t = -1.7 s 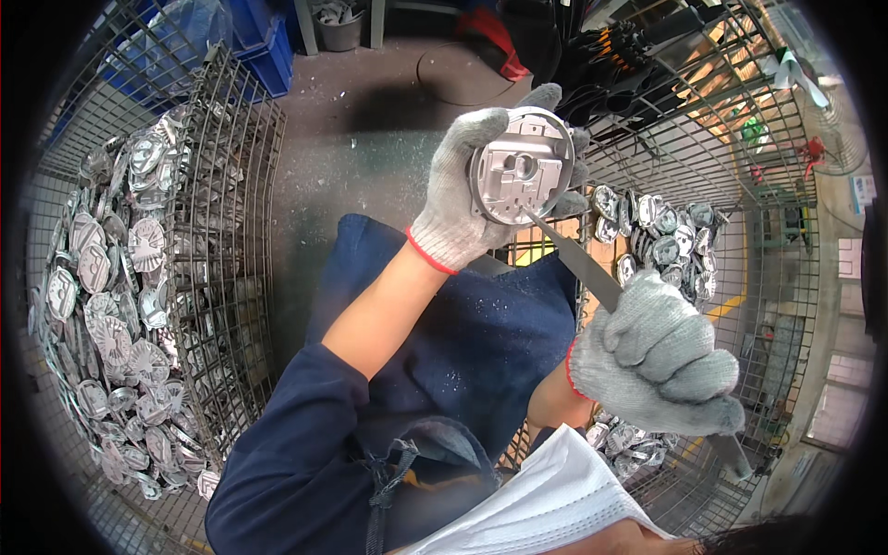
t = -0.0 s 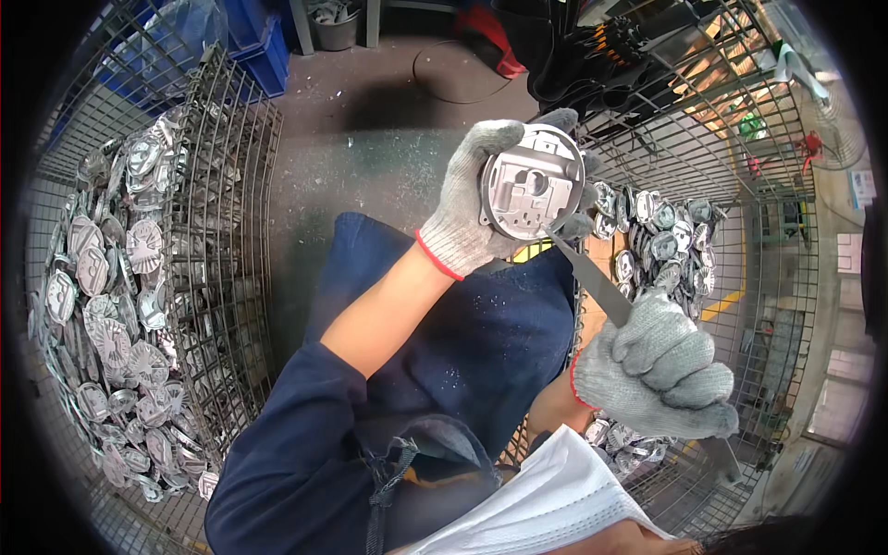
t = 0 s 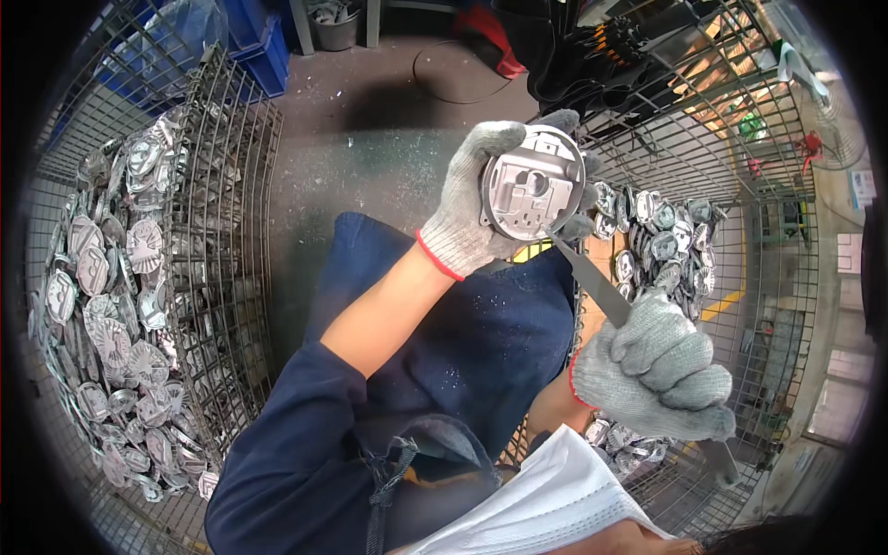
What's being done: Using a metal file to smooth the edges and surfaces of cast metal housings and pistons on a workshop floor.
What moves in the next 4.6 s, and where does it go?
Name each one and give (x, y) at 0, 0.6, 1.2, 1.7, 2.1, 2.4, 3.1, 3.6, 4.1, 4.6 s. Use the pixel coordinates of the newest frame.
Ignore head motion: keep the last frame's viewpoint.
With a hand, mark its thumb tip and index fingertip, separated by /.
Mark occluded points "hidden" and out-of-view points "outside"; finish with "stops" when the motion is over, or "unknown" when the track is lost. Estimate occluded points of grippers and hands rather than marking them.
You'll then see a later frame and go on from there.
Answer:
flat metal file: (640, 333) (615, 328) (659, 358) (650, 318) (656, 316) (663, 353) (617, 324) (643, 362) (632, 325) (617, 336)
round cast metal housing: (533, 182) (531, 187) (518, 169) (526, 178) (535, 185) (519, 168) (510, 161) (521, 174) stops
left hand: (501, 120)/(568, 122) (518, 131)/(580, 136) (483, 106)/(550, 103) (491, 115)/(559, 105) (517, 130)/(563, 127) (470, 100)/(559, 96) (462, 104)/(539, 88) (486, 117)/(553, 102) (470, 110)/(559, 114) (505, 130)/(566, 114)
right hand: (723, 418)/(666, 392) (714, 411)/(649, 387) (744, 449)/(688, 422) (751, 402)/(684, 383) (755, 372)/(679, 361) (742, 463)/(680, 429) (684, 417)/(631, 389) (734, 474)/(666, 445) (738, 420)/(659, 394) (732, 421)/(654, 394)

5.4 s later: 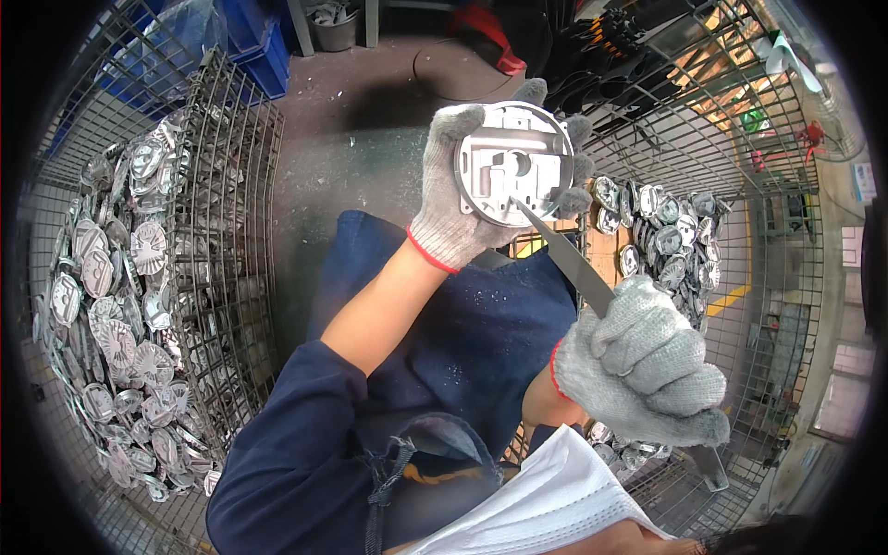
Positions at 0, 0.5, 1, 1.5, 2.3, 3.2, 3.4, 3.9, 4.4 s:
flat metal file: (620, 321) (637, 326) (677, 322) (601, 256) (622, 253) (667, 315) (649, 300) (645, 293) (667, 286)
round cast metal housing: hidden hidden hidden hidden (612, 245) (510, 183) (509, 182) (519, 192) (533, 174)
left hand: (457, 102)/(533, 86) (495, 110)/(541, 95) (446, 85)/(533, 85) unknown
right hand: (716, 441)/(648, 403) (709, 428)/(664, 408) (697, 298)/(674, 299) (612, 234)/(603, 240) (619, 229)/(615, 235) (798, 393)/(727, 390) (796, 360)/(718, 366) (744, 326)/(680, 328) (786, 323)/(715, 338)

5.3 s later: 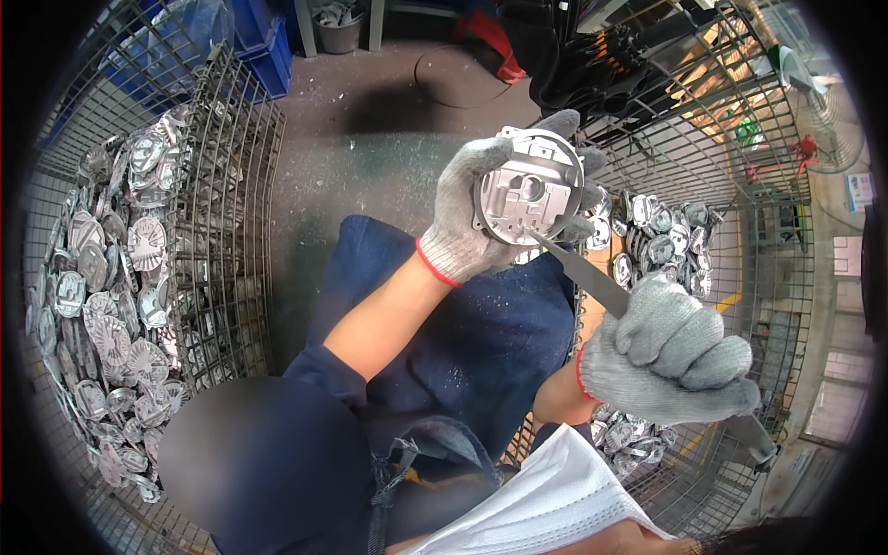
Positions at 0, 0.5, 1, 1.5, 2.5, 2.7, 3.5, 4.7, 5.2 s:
flat metal file: (648, 325) (648, 298) (634, 351) (641, 323) (650, 335) (641, 321) (643, 340) (632, 331) (617, 316)
left hand: (499, 136)/(563, 123) (527, 157)/(569, 144) (515, 145)/(559, 129) (504, 147)/(561, 123) (489, 140)/(560, 126) (494, 142)/(561, 126) (472, 133)/(544, 114) (495, 147)/(554, 124) (508, 153)/(559, 136)
right hand: (754, 397)/(690, 380) (731, 322)/(686, 332) (727, 432)/(671, 410) (738, 390)/(670, 375) (743, 409)/(682, 389) (738, 390)/(672, 377) (734, 427)/(669, 404) (727, 403)/(664, 384) (715, 380)/(651, 364)

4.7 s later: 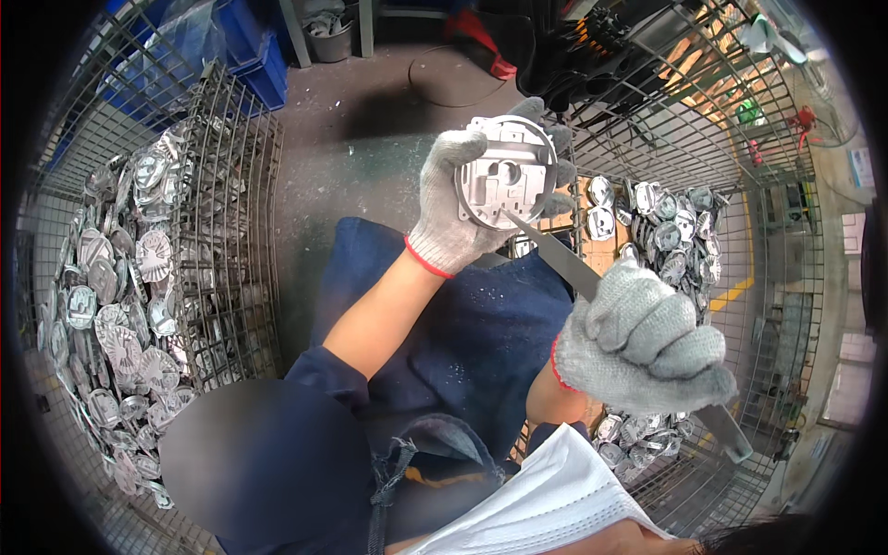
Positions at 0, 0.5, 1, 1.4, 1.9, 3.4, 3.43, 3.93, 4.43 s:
flat metal file: (622, 312) (602, 297) (666, 340) (611, 295) (637, 304) (582, 255) (581, 255) (644, 265) (706, 315)
round cast metal housing: (505, 172) (512, 177) (491, 160) (494, 161) (508, 170) hidden hidden hidden hidden
round cast metal housing: (599, 223) (599, 223) (599, 223) (599, 223) (599, 223) (599, 223) (599, 223) (628, 209) (496, 208)
left hand: (470, 137)/(531, 109) (485, 141)/(539, 121) (443, 117)/(513, 91) (442, 115)/(520, 94) (481, 137)/(537, 106) (55, 351)/(55, 310) (58, 330)/(61, 291) (493, 150)/(536, 167) (431, 146)/(545, 144)
right hand: (731, 387)/(659, 368) (714, 361)/(641, 346) (752, 462)/(692, 435) (729, 379)/(652, 358) (744, 371)/(685, 360) (588, 231)/(582, 237) (588, 232)/(582, 238) (635, 237)/(637, 251) (769, 286)/(732, 293)

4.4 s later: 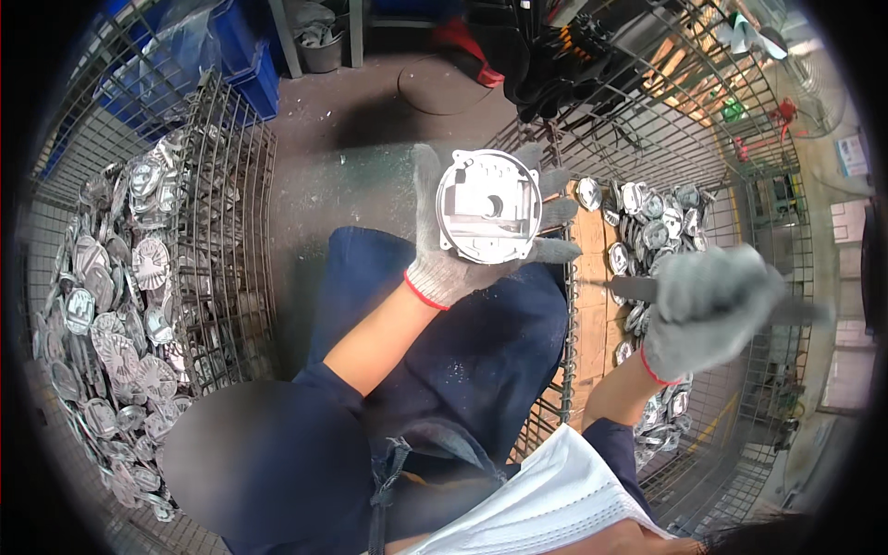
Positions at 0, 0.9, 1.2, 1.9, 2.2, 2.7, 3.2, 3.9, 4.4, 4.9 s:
flat metal file: (694, 296) (652, 217) (655, 218) (654, 251) (637, 253) (652, 248) (688, 307) (641, 270) (638, 276) (615, 265)
round cast metal housing: (488, 207) (494, 213) (501, 217) (505, 213) (502, 213) (509, 224) (513, 220) (512, 225) (502, 213) (501, 213)
left hand: (427, 149)/(534, 145) (457, 162)/(529, 154) (467, 159)/(537, 160) (463, 154)/(536, 155) (468, 158)/(527, 155) (499, 180)/(544, 172) (493, 174)/(552, 163) (504, 184)/(550, 174) (481, 165)/(528, 157) (476, 165)/(531, 158)
right hand: (752, 264)/(717, 273) (754, 219)/(684, 253) (734, 199)/(668, 226) (766, 290)/(690, 301) (747, 306)/(668, 294) (704, 231)/(661, 258) (762, 385)/(706, 368) (747, 304)/(667, 313) (762, 311)/(684, 328) (732, 330)/(647, 321)

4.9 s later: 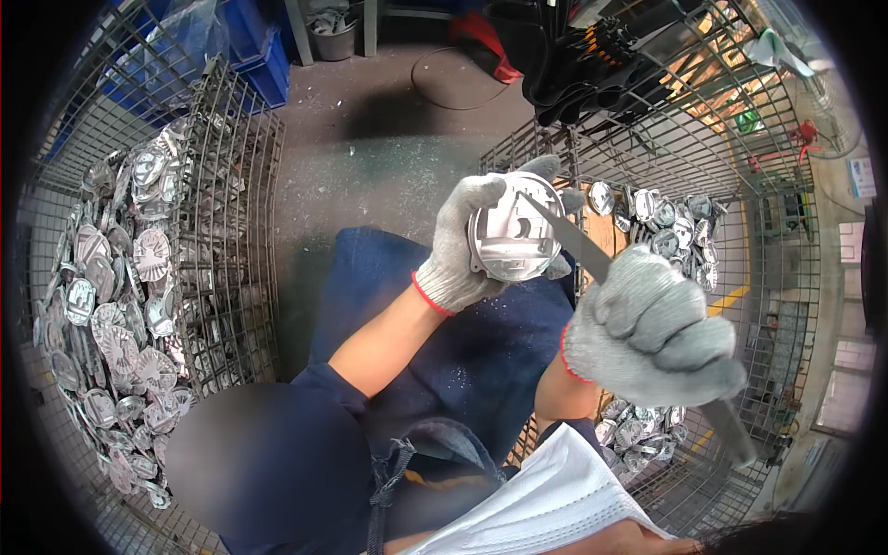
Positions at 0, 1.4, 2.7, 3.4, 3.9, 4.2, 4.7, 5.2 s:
flat metal file: (634, 298) (669, 352) (693, 317) (665, 316) (668, 343) (678, 341) (670, 322) (662, 334)
round cast metal housing: (516, 226) (518, 227) (528, 244) (527, 248) (538, 258) (526, 244) stops
left hand: (494, 177)/(551, 169) (500, 179)/(553, 164) (517, 202)/(571, 194) (511, 211)/(567, 191) (530, 227)/(583, 207) (502, 205)/(568, 182) (503, 203)/(573, 183) (504, 206)/(574, 191)
right hand: (742, 376)/(661, 360) (770, 434)/(706, 423) (796, 329)/(721, 366) (764, 350)/(688, 357) (767, 401)/(697, 392) (774, 401)/(708, 401) (773, 386)/(703, 383) (756, 415)/(683, 398)

